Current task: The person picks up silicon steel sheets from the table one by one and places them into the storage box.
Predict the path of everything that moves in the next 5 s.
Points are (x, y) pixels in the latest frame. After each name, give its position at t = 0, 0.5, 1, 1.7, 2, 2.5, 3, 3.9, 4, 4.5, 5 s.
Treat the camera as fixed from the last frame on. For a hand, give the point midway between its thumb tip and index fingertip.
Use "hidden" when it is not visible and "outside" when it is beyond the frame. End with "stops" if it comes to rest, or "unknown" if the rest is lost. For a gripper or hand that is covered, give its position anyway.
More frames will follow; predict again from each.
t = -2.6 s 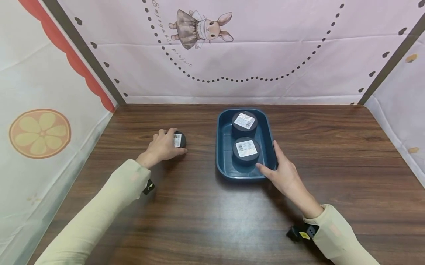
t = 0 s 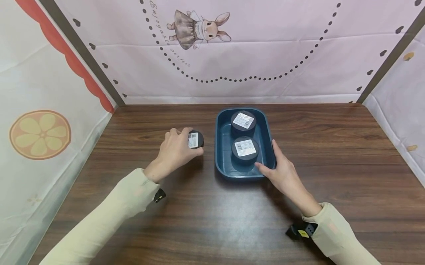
black round steel disc with white label: (194, 140) (203, 140) (213, 141) (225, 144) (229, 145) (234, 145) (240, 144) (248, 146) stops
left hand: (188, 139) (198, 139) (210, 140) (221, 142) (225, 143) (229, 143) (235, 143) (242, 145) stops

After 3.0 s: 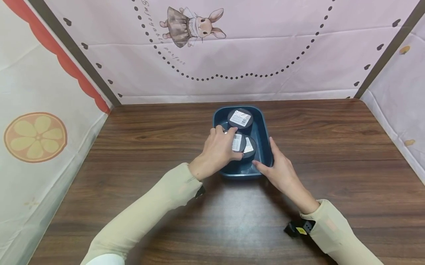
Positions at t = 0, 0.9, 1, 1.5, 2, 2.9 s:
black round steel disc with white label: (236, 143) (245, 145) stops
left hand: (231, 141) (238, 144) stops

